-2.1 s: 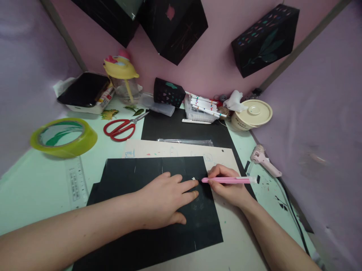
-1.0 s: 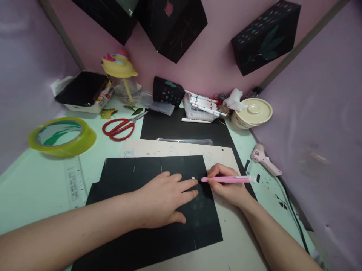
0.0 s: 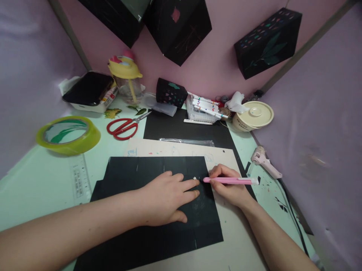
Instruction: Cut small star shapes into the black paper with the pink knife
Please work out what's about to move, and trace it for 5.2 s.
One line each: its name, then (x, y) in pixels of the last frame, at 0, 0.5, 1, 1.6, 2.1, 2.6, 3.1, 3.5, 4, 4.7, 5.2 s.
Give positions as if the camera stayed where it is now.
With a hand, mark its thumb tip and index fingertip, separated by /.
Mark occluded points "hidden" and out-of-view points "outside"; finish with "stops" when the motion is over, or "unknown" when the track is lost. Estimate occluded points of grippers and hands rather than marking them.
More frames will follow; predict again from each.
pink craft knife: (230, 181) (230, 182) (230, 175) (231, 179) (229, 181) (229, 181) (229, 181) (227, 175) (210, 198) (232, 169) (254, 179)
right hand: (212, 179)/(215, 182) (212, 181)/(214, 182) (214, 175)/(211, 173) (216, 177)/(215, 177) (214, 179)/(215, 181) (215, 179)/(215, 180) (215, 178)/(214, 179) (214, 173)/(210, 164) (205, 181)/(199, 175) (230, 159)/(227, 162) (245, 164)/(234, 157)

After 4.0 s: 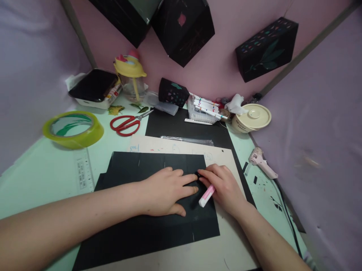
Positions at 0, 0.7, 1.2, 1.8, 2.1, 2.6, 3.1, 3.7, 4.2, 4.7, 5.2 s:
pink craft knife: (208, 193) (231, 167) (251, 176) (241, 176) (226, 191) (223, 197) (214, 205) (215, 207) (220, 201) (224, 198) (225, 198)
left hand: (187, 214)/(198, 191) (186, 214)/(198, 190) (185, 214)/(199, 191) (202, 223)/(199, 193) (203, 222)/(200, 191) (203, 222)/(199, 193) (202, 215)/(198, 192) stops
right hand: (205, 177)/(199, 171) (229, 157)/(226, 160) (242, 162)/(232, 155) (223, 174)/(219, 175) (207, 181)/(209, 184) (203, 182)/(205, 185) (201, 187)/(202, 192) (202, 188)/(202, 195) (204, 185)/(204, 188) (206, 184)/(205, 187) (206, 183)/(207, 187)

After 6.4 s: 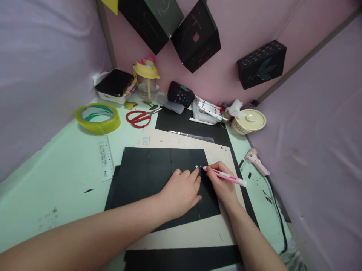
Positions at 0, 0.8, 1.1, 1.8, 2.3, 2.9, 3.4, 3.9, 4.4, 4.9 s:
pink craft knife: (224, 175) (224, 177) (224, 177) (224, 177) (223, 177) (224, 177) (224, 176) (225, 176) (228, 176) (236, 172)
right hand: (209, 167)/(210, 173) (208, 168)/(209, 173) (209, 168)/(209, 172) (208, 168)/(209, 173) (208, 169)/(208, 172) (208, 168)/(208, 172) (208, 169)/(209, 172) (209, 168)/(209, 172) (211, 168)/(211, 173) (224, 165)/(224, 168)

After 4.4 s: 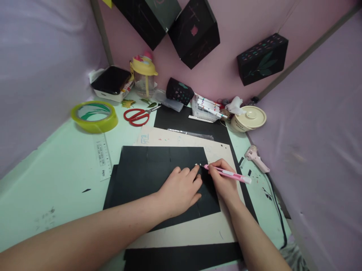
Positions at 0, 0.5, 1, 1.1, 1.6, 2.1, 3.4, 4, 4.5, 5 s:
pink craft knife: (227, 173) (235, 170) (244, 170) (242, 167) (230, 170) (229, 170) (228, 175) stops
left hand: (201, 193)/(199, 177) (200, 193)/(199, 178) (201, 194)/(200, 177) (201, 193)/(200, 177) (201, 193)/(202, 175) (201, 193)/(202, 175) (201, 193)/(202, 175) (201, 193)/(202, 175) (198, 192)/(201, 171) (201, 181)/(205, 166)
right hand: (210, 165)/(210, 171) (223, 163)/(223, 166) (225, 160)/(224, 162) (221, 161)/(222, 163) (214, 164)/(215, 168) (214, 164)/(214, 168) (212, 166)/(212, 168) stops

